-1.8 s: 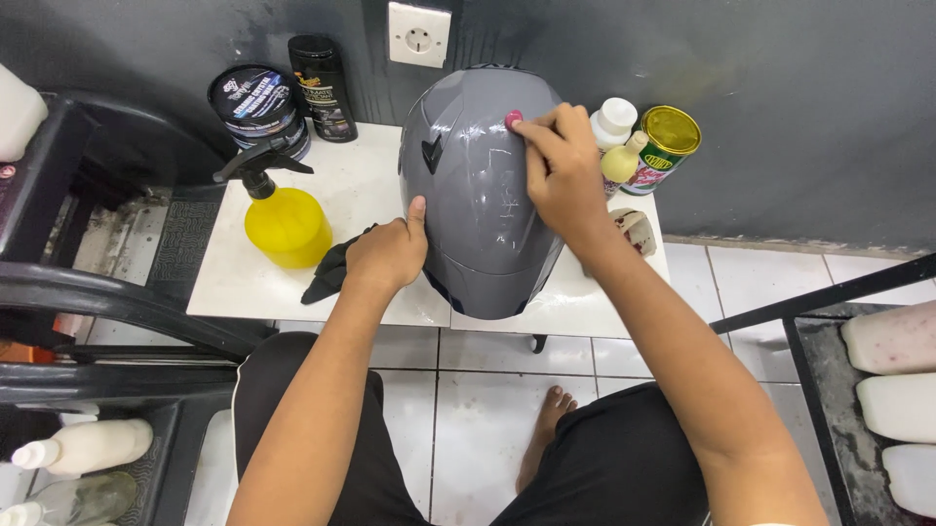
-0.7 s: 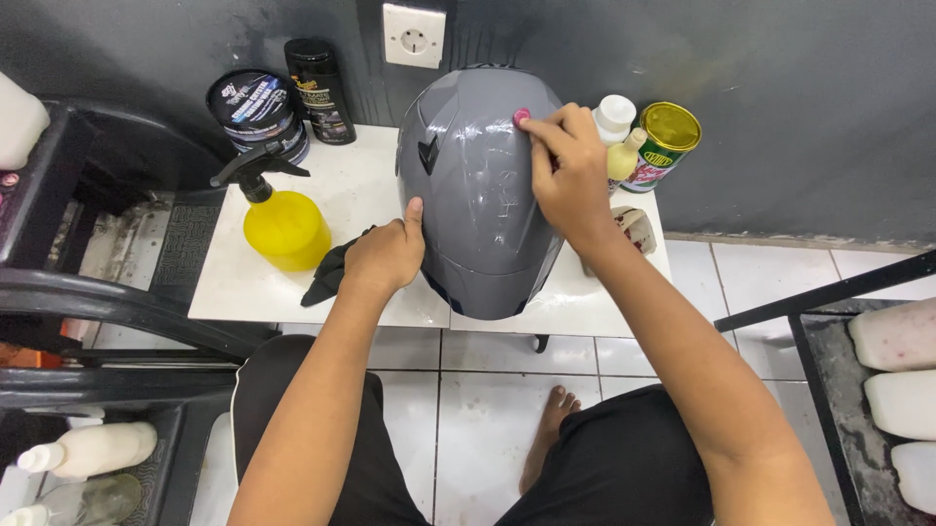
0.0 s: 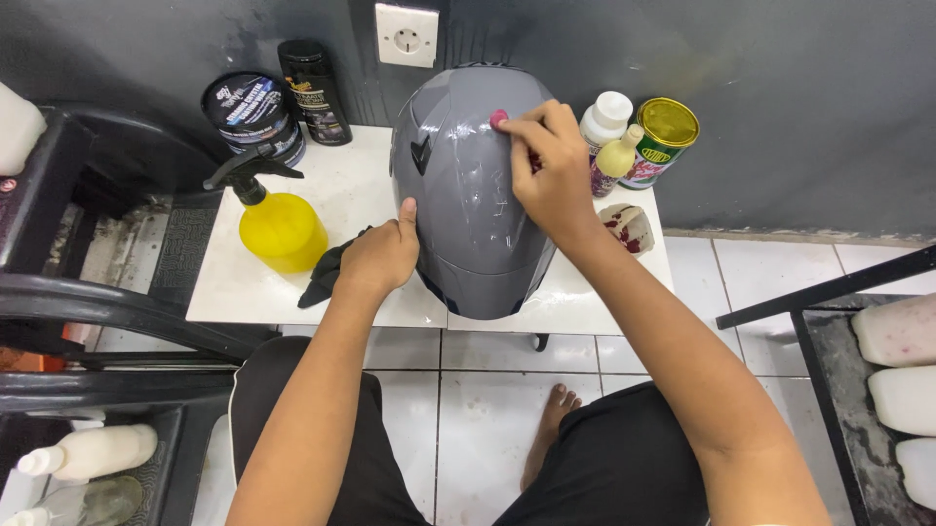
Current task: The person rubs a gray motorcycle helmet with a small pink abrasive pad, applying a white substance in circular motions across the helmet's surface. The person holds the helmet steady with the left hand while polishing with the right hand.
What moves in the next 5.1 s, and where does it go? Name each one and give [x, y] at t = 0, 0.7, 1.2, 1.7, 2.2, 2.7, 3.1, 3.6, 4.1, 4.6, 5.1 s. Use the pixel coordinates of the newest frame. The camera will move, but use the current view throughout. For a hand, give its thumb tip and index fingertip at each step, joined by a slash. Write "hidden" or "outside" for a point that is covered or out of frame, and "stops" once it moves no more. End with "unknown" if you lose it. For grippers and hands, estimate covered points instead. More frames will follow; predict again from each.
small pink abrasive pad: [499, 120] [514, 110] [493, 148] [530, 117] [493, 146] [526, 118] [518, 116] [479, 145] [517, 111] [481, 146] [493, 136]
right hand: [514, 131]/[495, 136] [527, 125]/[509, 128] [514, 151]/[496, 153] [541, 134]/[521, 133] [514, 155]/[497, 154] [535, 135]/[515, 133] [521, 136]/[504, 138] [499, 151]/[482, 155] [529, 128]/[508, 128] [503, 154]/[482, 155] [514, 129]/[487, 138]

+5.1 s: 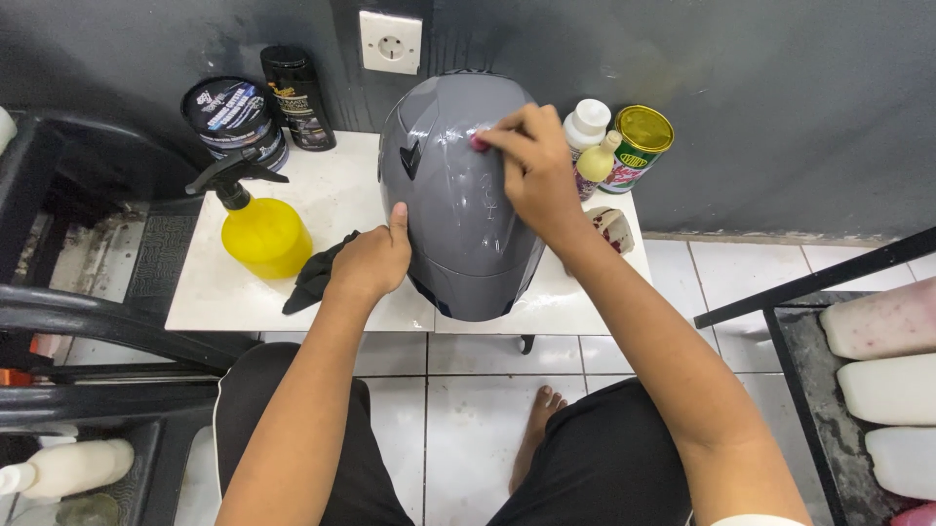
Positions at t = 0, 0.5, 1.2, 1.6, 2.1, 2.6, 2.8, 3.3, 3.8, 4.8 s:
small pink abrasive pad: [480, 140] [478, 145] [474, 161] [496, 131] [454, 158] [462, 127] hidden hidden hidden hidden
left hand: [398, 206]/[391, 250] [394, 206]/[390, 251] [398, 208]/[393, 253] [397, 211]/[389, 251] [399, 210]/[392, 252] [405, 208]/[404, 265] [408, 209]/[405, 264] [406, 211]/[406, 269] [408, 211]/[406, 266] [406, 212]/[394, 251]
right hand: [500, 133]/[474, 142] [466, 141]/[479, 145] [472, 165]/[470, 157] [494, 131]/[492, 129] [454, 153]/[453, 154] [441, 123]/[441, 119] [424, 154]/[427, 161] [429, 126]/[430, 134] [431, 121]/[431, 130] [442, 163]/[441, 170]

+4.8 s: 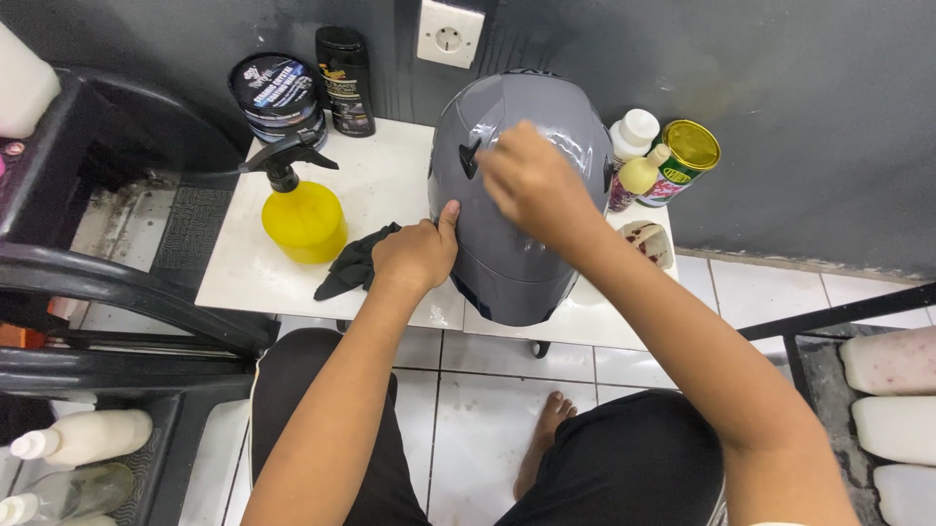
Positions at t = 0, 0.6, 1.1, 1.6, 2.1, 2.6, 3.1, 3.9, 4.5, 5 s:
small pink abrasive pad: hidden hidden [499, 149] [517, 148] [517, 148] [517, 147] [507, 149] [590, 115] [532, 127] [541, 128]
right hand: [492, 155]/[490, 162] [495, 157]/[496, 168] [498, 147]/[496, 148] [497, 146]/[496, 149] [482, 177]/[483, 180] [507, 137]/[500, 132] [501, 145]/[495, 145] [583, 116]/[579, 115] [537, 128]/[532, 126] [545, 122]/[538, 122]

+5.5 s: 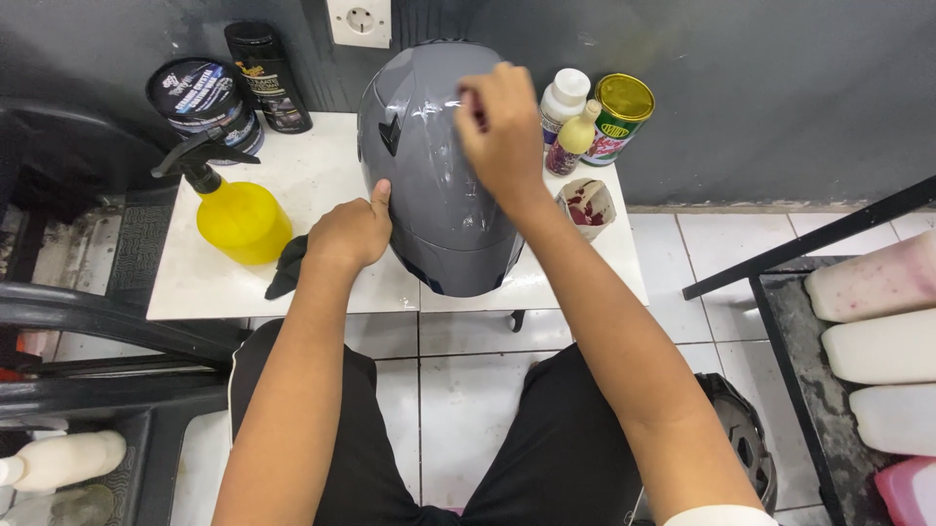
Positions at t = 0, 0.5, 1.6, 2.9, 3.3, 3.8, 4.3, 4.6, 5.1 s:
small pink abrasive pad: [471, 101] [494, 99] hidden [502, 101] [483, 105] [502, 95] [477, 104] [454, 108] [488, 105]
right hand: [470, 95]/[461, 93] [489, 93]/[480, 89] [435, 119]/[434, 120] [498, 93]/[487, 91] [482, 93]/[474, 89] [492, 89]/[487, 87] [464, 92]/[456, 87] [441, 96]/[433, 91] [476, 93]/[468, 93]

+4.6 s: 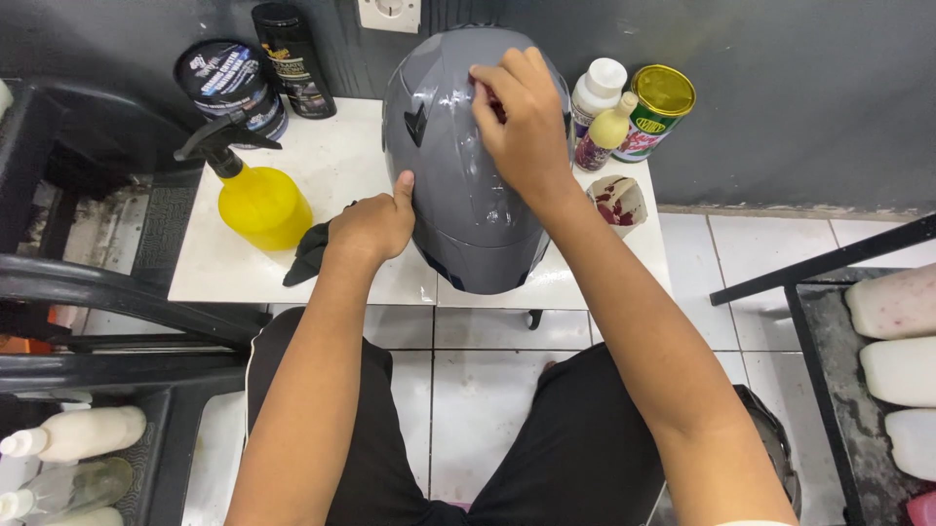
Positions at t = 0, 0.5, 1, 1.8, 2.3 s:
small pink abrasive pad: [490, 99] [525, 97] [558, 87] [532, 105] [486, 103]
right hand: [478, 87]/[469, 80] [514, 83]/[506, 83] [552, 79]/[543, 81] [517, 95]/[506, 94] [497, 107]/[483, 98]

